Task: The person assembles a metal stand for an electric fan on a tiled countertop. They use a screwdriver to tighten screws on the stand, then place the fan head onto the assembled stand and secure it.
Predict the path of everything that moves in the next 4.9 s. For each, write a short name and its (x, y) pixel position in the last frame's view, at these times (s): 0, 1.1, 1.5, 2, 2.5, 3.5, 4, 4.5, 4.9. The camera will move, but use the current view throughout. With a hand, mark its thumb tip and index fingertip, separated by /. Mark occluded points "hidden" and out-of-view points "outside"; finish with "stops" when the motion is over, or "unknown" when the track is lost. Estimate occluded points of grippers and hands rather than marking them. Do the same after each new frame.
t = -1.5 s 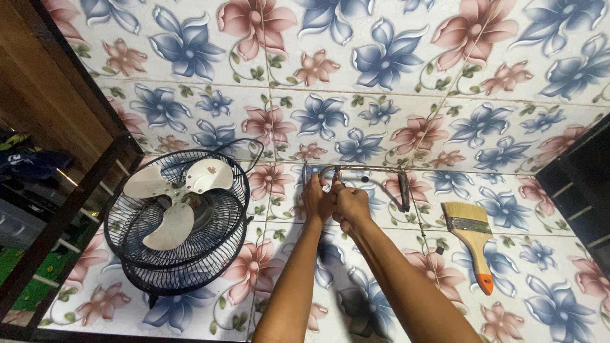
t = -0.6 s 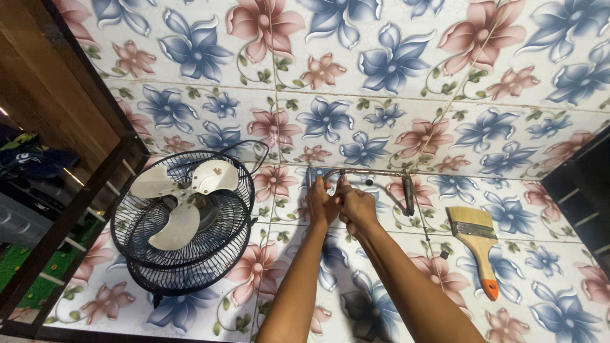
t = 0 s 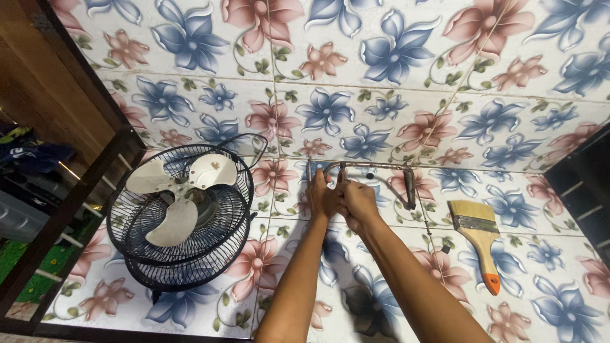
left hand: (342, 178)/(326, 182) (347, 160)/(344, 172) stops
right hand: (339, 184)/(340, 186) (350, 178)/(338, 188) (347, 179)/(342, 185) (349, 178)/(343, 187) (349, 176)/(339, 184) (347, 180)/(336, 189) (346, 178)/(338, 190) (349, 182)/(337, 185) (341, 175)/(336, 185)

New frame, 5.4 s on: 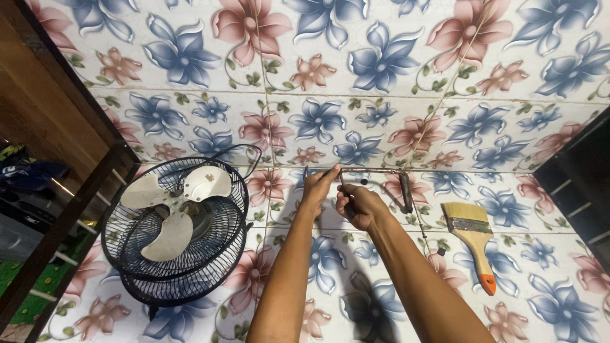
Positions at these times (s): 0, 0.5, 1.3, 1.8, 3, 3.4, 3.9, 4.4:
black-handled screwdriver: (343, 188) (339, 196) (348, 201) (344, 200) (346, 205) (353, 200) (340, 196) (340, 195)
right hand: (343, 186)/(339, 189) (341, 188)/(332, 189) (341, 169)/(339, 178) (339, 169)/(342, 178) (345, 180)/(347, 184) (345, 201)/(344, 192) (342, 199)/(330, 201) (340, 196)/(330, 201)

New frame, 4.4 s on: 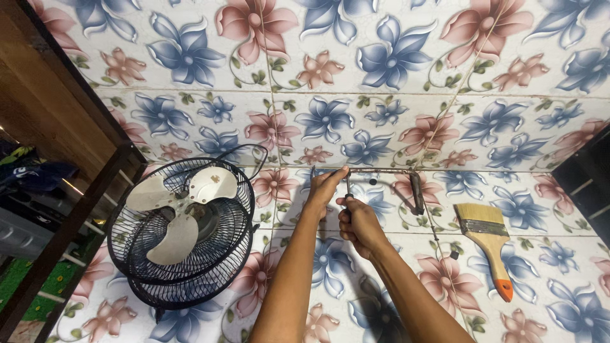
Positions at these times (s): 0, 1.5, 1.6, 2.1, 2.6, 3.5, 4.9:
black-handled screwdriver: (349, 198) (345, 200) (345, 199) (347, 201) (370, 199) (375, 208) (387, 240)
small black rubber foot with screw: hidden hidden hidden hidden (349, 175) hidden (361, 231)
left hand: (345, 168)/(347, 178) (345, 169)/(347, 177) (345, 169)/(347, 176) (346, 169)/(348, 177) (347, 172)/(347, 180) (339, 183)/(327, 175) (359, 236)/(360, 221)
right hand: (349, 199)/(338, 204) (346, 192)/(339, 197) (344, 191)/(339, 197) (347, 188)/(340, 196) (356, 188)/(359, 196) (362, 203)/(360, 205) (373, 238)/(374, 233)

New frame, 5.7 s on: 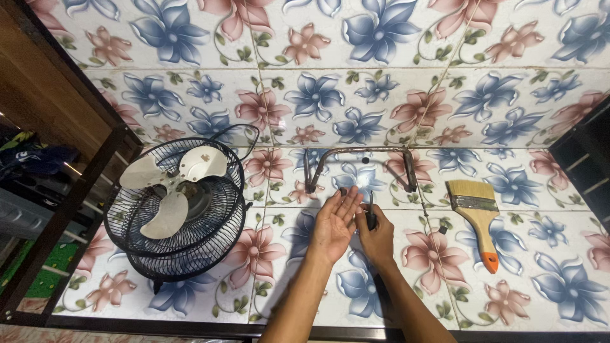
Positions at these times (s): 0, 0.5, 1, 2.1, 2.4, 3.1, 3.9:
black-handled screwdriver: (371, 213) (371, 212) (371, 213) (380, 209) (381, 209) (428, 171) (417, 152)
small black rubber foot with screw: (344, 191) (355, 190) (368, 194) (351, 198) (353, 198) (374, 172) (394, 146)
left hand: (336, 195)/(344, 193) (347, 194)/(359, 188) (362, 204)/(365, 194) (344, 203)/(353, 197) (348, 205)/(354, 198) (396, 157)/(397, 131) (393, 154)/(395, 140)
right hand: (358, 210)/(359, 210) (363, 210)/(362, 213) (360, 209)/(360, 209) (355, 206)/(355, 197) (359, 206)/(358, 202) (408, 165)/(407, 163) (397, 148)/(399, 153)

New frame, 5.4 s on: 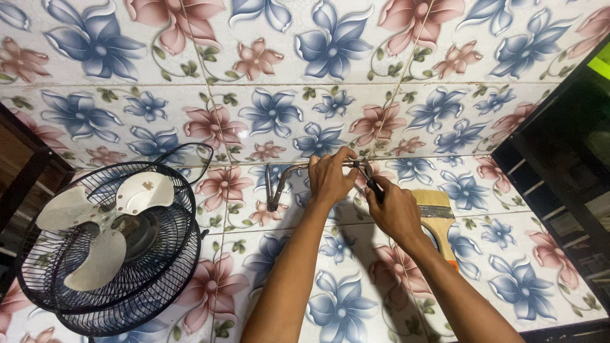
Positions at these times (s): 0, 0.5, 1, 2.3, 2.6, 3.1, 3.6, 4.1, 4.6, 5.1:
black-handled screwdriver: (373, 186) (375, 184) (375, 184) (372, 183) (370, 181) (367, 175) stops
right hand: (369, 190)/(373, 179) (371, 191)/(376, 181) (371, 191)/(375, 181) (367, 187)/(370, 180) (366, 188)/(370, 181) (367, 178)/(378, 182) (364, 186)/(378, 178) (363, 179)/(383, 174) stops

